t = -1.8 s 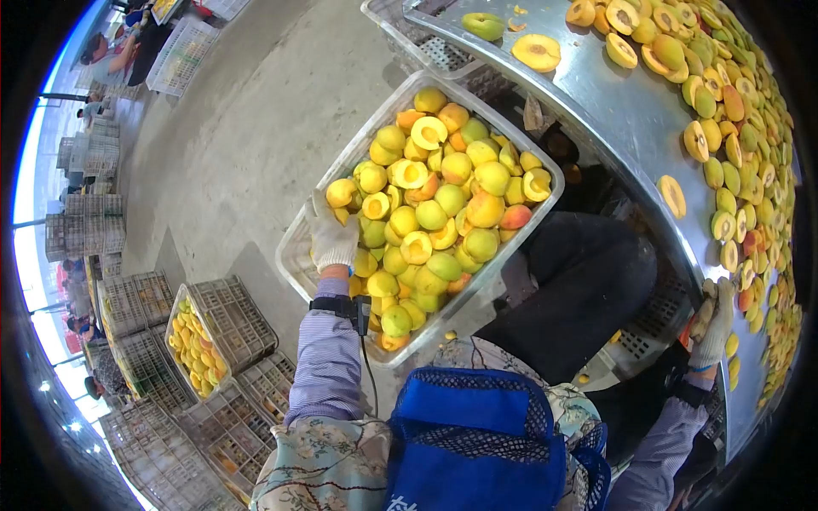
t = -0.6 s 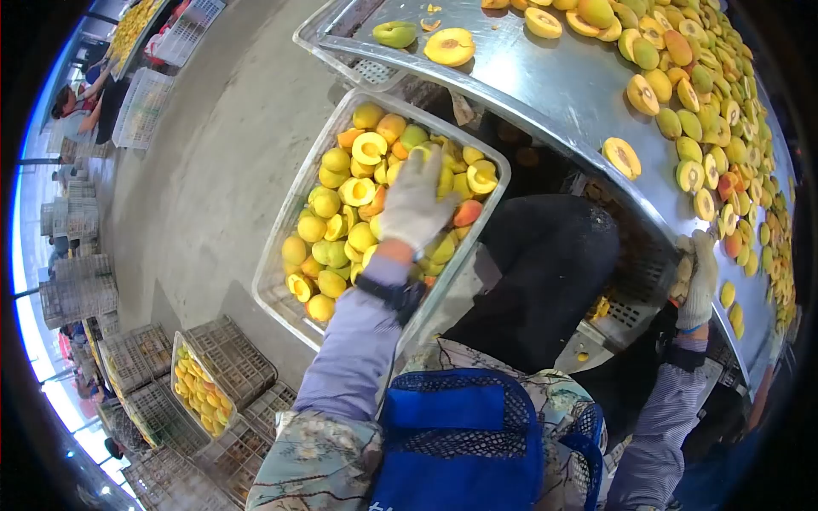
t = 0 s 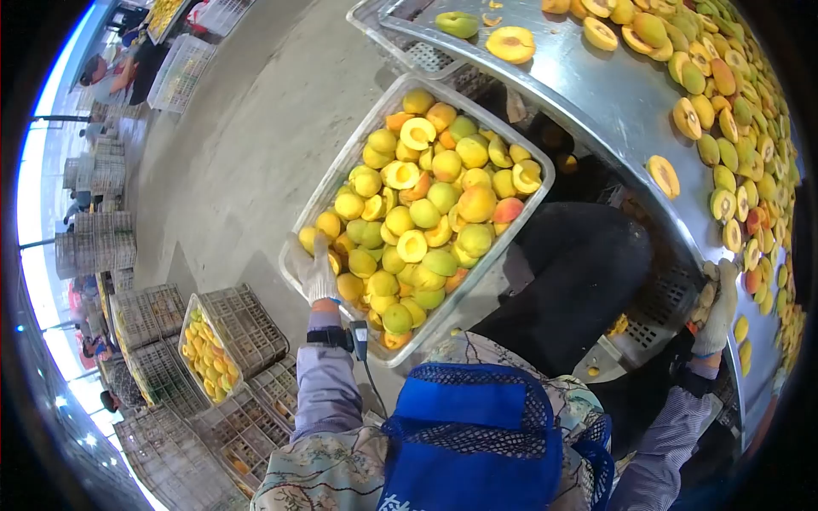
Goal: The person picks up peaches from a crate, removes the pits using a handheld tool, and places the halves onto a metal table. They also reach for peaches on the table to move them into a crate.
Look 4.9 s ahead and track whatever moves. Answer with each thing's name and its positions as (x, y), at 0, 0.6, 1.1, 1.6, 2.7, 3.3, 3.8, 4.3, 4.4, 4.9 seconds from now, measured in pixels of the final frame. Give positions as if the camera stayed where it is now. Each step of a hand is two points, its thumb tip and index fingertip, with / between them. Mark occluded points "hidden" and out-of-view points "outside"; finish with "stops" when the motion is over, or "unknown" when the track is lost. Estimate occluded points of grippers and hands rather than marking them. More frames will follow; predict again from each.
large orange-blushed peach half: (477, 203) (477, 203) (477, 203) (477, 203) (477, 203) (477, 203) (476, 191) (418, 225) (438, 240) hidden
left hand: (328, 239)/(301, 229) (322, 260)/(298, 242) (334, 252)/(332, 241) (406, 263)/(395, 238) (377, 322)/(350, 287) (433, 295)/(431, 265) (485, 226)/(501, 183) (426, 233)/(405, 204) (446, 256)/(423, 213) (485, 215)/(490, 191)

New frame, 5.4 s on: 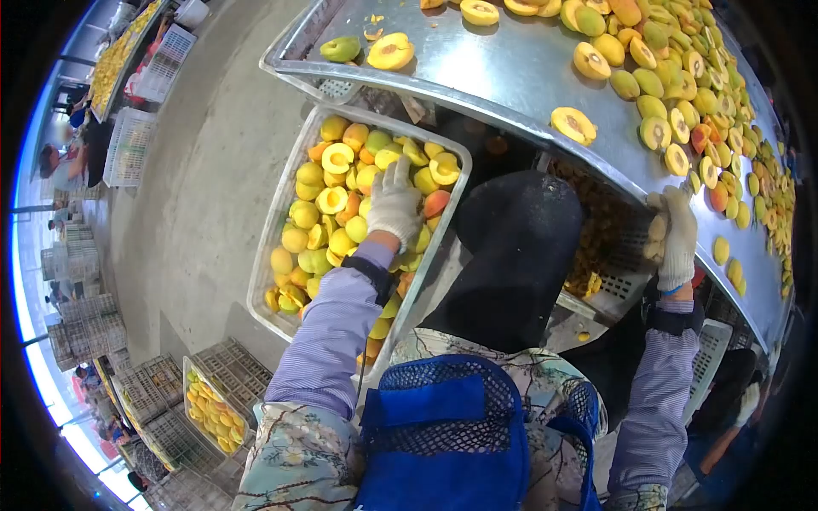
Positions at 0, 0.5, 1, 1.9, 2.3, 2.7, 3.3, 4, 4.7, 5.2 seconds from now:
metal loop pitting tool with wooden handle: (656, 235) (656, 234) (657, 236) (659, 235) (657, 235) (655, 233) (636, 270) (675, 323) (669, 326) (682, 311)
yellow-green peach half: (574, 125) (574, 125) (574, 125) (574, 125) (574, 125) (574, 125) (573, 129) (676, 202) (679, 273) (673, 257)
left hand: (411, 209)/(410, 193) (411, 210)/(414, 190) (373, 263)/(339, 234) (396, 172)/(370, 146) (468, 188)/(459, 152) (453, 219)/(441, 181) (582, 118)/(557, 88) (708, 226)/(703, 190) (710, 293)/(726, 238) (716, 297)/(718, 221)
right hand: (673, 187)/(652, 203) (673, 187)/(652, 202) (670, 192)/(655, 198) (672, 188)/(654, 205) (677, 187)/(659, 200) (671, 192)/(653, 206) (646, 240)/(635, 242) (680, 320)/(668, 316) (659, 333)/(665, 315) (661, 334)/(671, 320)

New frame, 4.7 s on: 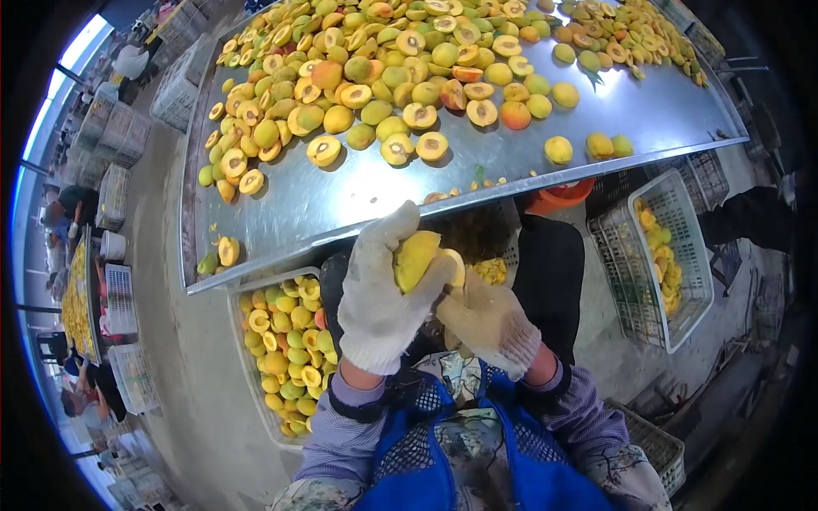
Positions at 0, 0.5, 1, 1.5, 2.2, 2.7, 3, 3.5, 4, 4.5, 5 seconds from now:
metal loop pitting tool with wooden handle: (450, 300) (437, 287) (434, 292) (443, 290) (438, 290) (438, 304) (437, 317) (457, 317) (459, 346) (455, 291) (450, 272)
yellow-green peach half: (419, 262) (399, 260) (386, 256) (403, 273) (404, 267) (415, 288) (420, 296) (435, 284) (443, 314) (308, 312) hidden
left hand: (432, 262)/(399, 218) (433, 262)/(386, 214) (333, 227)/(373, 200) (419, 270)/(417, 237) (345, 228)/(399, 215) (361, 244)/(427, 223) (394, 221)/(456, 239) (441, 260)/(451, 232) (470, 305)/(480, 274) (301, 303)/(297, 285) (402, 135)/(384, 97)
right hand: (439, 314)/(435, 298) (428, 318)/(422, 305) (422, 331)/(419, 316) (424, 310)/(446, 294) (429, 339)/(414, 313) (422, 338)/(426, 303) (421, 359)/(421, 329) (435, 336)/(438, 361) (453, 365)/(431, 360) (460, 318)/(458, 332) (440, 292)/(440, 321)

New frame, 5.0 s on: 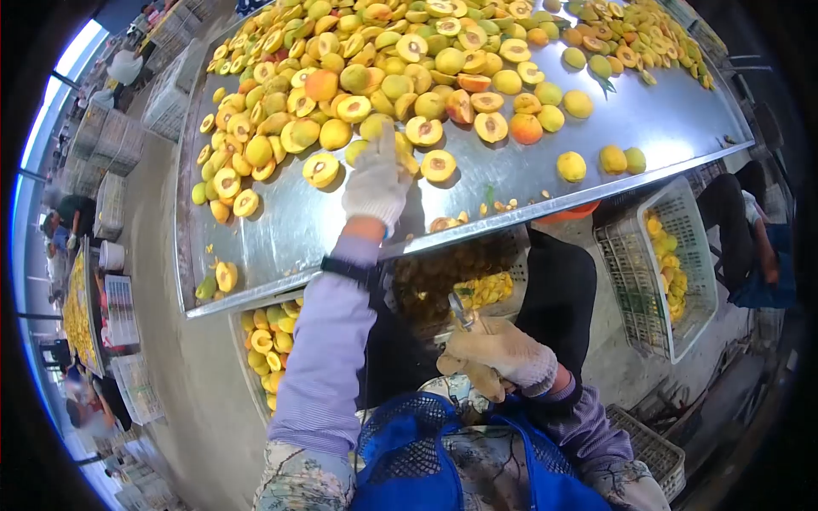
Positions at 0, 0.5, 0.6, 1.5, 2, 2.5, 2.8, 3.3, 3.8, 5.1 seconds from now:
metal loop pitting tool with wooden handle: (463, 319) (474, 308) (472, 312) (476, 345) (489, 359) (497, 358) (502, 358) (507, 366) (485, 363) (500, 382)
yellow peach half with pit: (401, 164) (434, 258) (445, 277) (459, 322) (482, 329) hidden hidden hidden (478, 336) hidden
left hand: (406, 158)/(386, 116) (438, 246)/(445, 217) (438, 256)/(450, 228) (437, 312)/(447, 265) (474, 328)/(475, 279) (523, 355)/(529, 305) (496, 318)/(503, 291) (512, 352)/(510, 294) (462, 331)/(465, 275) (542, 359)/(551, 329)
right hand: (453, 344)/(452, 368) (454, 343)/(454, 343) (452, 337)/(455, 341) (452, 372)/(461, 362) (467, 375)/(462, 388) (483, 386)/(472, 395) (483, 387)/(481, 402) (482, 373)/(474, 397) (462, 388)/(461, 390) (504, 399)/(480, 401)

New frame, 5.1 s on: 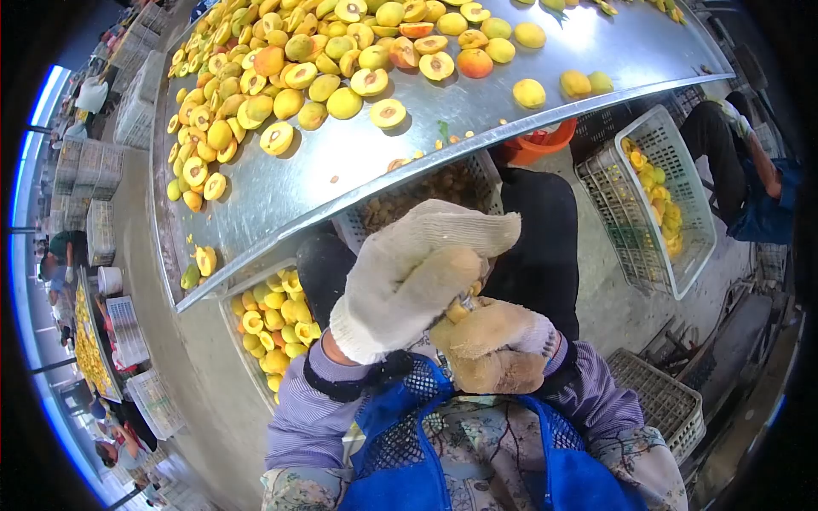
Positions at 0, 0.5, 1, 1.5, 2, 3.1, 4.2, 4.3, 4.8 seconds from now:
metal loop pitting tool with wooden handle: (458, 312) (467, 317) (451, 321) (422, 250) (469, 222) (466, 268) (465, 295) (464, 294) (482, 239)
yellow peach half with pit: hidden (474, 282) (438, 271) hidden hidden hidden hidden hidden hidden
yellow peach half with pit: (387, 114) (387, 114) (387, 114) (387, 114) (413, 122) (452, 213) (485, 262) (473, 257) hidden
left hand: (486, 268)/(498, 236) (459, 242)/(492, 232) (389, 210)/(455, 203) (299, 238)/(293, 219) (420, 123)/(409, 108) (437, 216)/(444, 165) (509, 271)/(517, 238) (448, 209)/(500, 205) (262, 296)/(252, 278)
right hand: (464, 331)/(440, 337) (464, 331)/(442, 341) (464, 355)/(431, 361) (405, 280)/(403, 299) (445, 248)/(444, 260) (437, 294)/(435, 307) (479, 321)/(440, 318) (491, 325)/(451, 326) (499, 274)/(482, 280)

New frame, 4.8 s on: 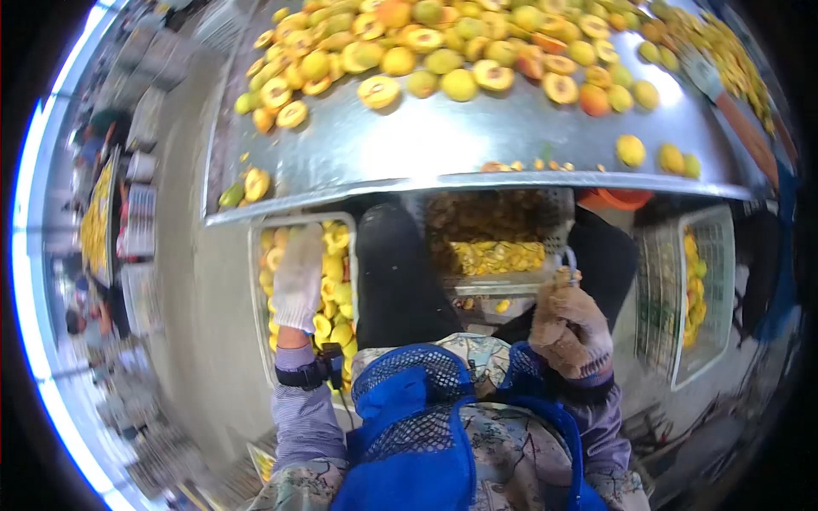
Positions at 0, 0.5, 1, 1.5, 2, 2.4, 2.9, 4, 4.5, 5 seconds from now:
metal loop pitting tool with wooden handle: (564, 276) (534, 252) (524, 232) (535, 247) (547, 239) (568, 263) (555, 282) (510, 295) (533, 315) (535, 326)
orange-yellow peach half with pit: (378, 92) (378, 92) (378, 92) (384, 110) (504, 215) (508, 244) (502, 262) (500, 273) (544, 293) (551, 296)
round yellow peach half: (459, 84) (475, 99) (492, 115) (504, 132) stops
small greenish peach half: (422, 83) (422, 83) (435, 128) (446, 174) (448, 165) stops
round golden peach half: (397, 61) (397, 61) (412, 74) (444, 115) stops
round green peach half: (442, 61) (442, 61) (474, 85) (484, 102) stops
left hand: (316, 246)/(310, 223) (456, 123)/(440, 95) (454, 118)/(447, 98) (388, 113)/(371, 104) (502, 185)/(507, 171) (520, 256)/(513, 201) (486, 233)/(500, 194) (467, 249)/(493, 197) (542, 313)/(546, 234) (580, 313)/(600, 264)
right hand: (566, 314)/(549, 314) (530, 261)/(523, 281) (507, 252)/(496, 262) (517, 265)/(501, 272) (514, 259)/(504, 250) (534, 282)/(527, 265) (515, 309)/(526, 284) (482, 341)/(482, 313) (502, 347)/(489, 331) (514, 344)/(497, 341)

